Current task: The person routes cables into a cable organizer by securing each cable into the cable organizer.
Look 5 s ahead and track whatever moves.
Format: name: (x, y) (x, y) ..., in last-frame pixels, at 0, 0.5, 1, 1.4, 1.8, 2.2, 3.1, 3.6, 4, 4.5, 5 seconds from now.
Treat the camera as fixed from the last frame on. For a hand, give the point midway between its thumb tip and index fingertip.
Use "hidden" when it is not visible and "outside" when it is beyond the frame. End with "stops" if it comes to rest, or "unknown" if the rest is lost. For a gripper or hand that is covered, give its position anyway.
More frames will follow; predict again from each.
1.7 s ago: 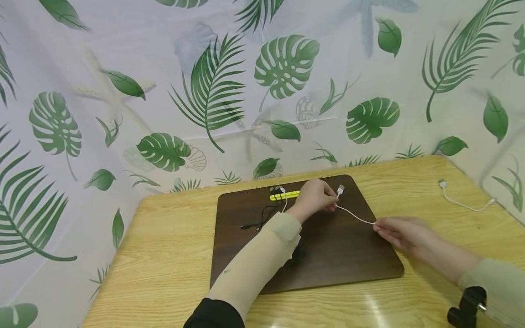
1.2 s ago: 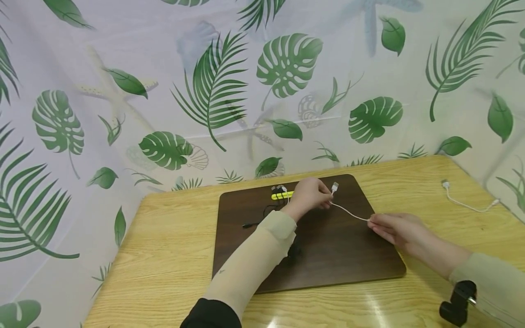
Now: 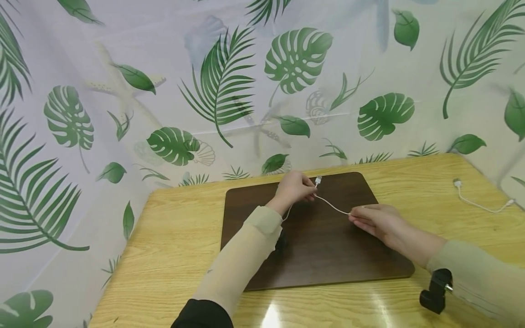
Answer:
white USB cable: (330, 203) (324, 201) (319, 199) (314, 200) (313, 202) (311, 202) stops
left hand: (320, 188) (315, 186) (310, 183) (307, 183) (306, 185) stops
right hand: (351, 207) (345, 204) (338, 201) (332, 202) (331, 203) (331, 203) (327, 209) (326, 213) stops

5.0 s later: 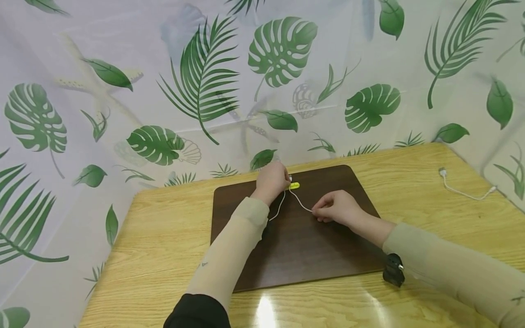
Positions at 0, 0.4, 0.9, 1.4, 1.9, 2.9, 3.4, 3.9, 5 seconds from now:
left hand: (294, 182) (295, 181) (295, 181) (295, 182) (294, 184) (292, 179) (293, 184) (291, 181) (305, 184)

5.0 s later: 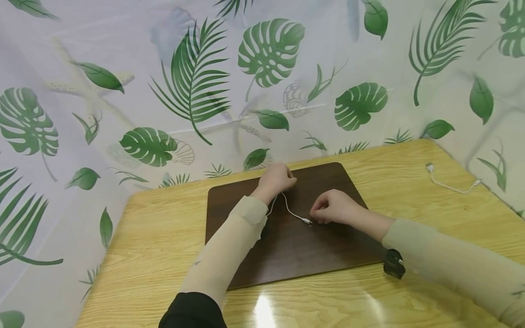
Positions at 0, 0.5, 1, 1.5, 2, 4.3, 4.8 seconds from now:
left hand: (298, 182) (314, 184) (331, 186) (344, 188) (355, 188) (408, 191) (419, 187)
right hand: (316, 211) (331, 207) (350, 203) (368, 198) (386, 197) (468, 189) (474, 191)

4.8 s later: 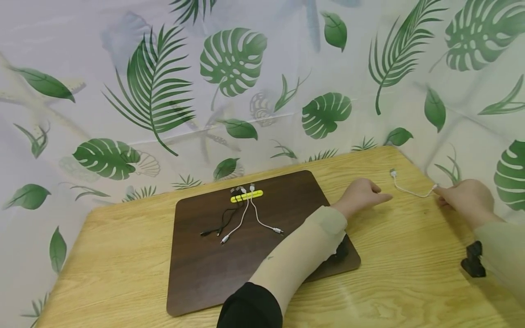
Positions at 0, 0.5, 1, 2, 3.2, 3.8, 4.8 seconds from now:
white USB cable: (409, 192) (408, 192) (407, 196) (390, 194) (371, 190) (360, 190) (346, 191)
left hand: (384, 192) (387, 193) (388, 193) (382, 191) (366, 178) (353, 177) (339, 179)
right hand: (432, 194) (429, 197) (426, 196) (395, 194) (380, 194) (372, 189) (361, 188)

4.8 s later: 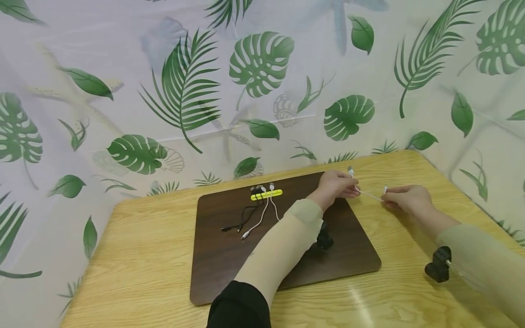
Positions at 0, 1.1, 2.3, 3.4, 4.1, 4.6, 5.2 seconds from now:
white USB cable: (367, 193) (352, 195) (326, 199) (297, 201) (289, 204) stops
left hand: (359, 181) (340, 181) (315, 184) (290, 185) (284, 188) stops
right hand: (382, 192) (369, 192) (344, 197) (316, 202) (307, 208) stops

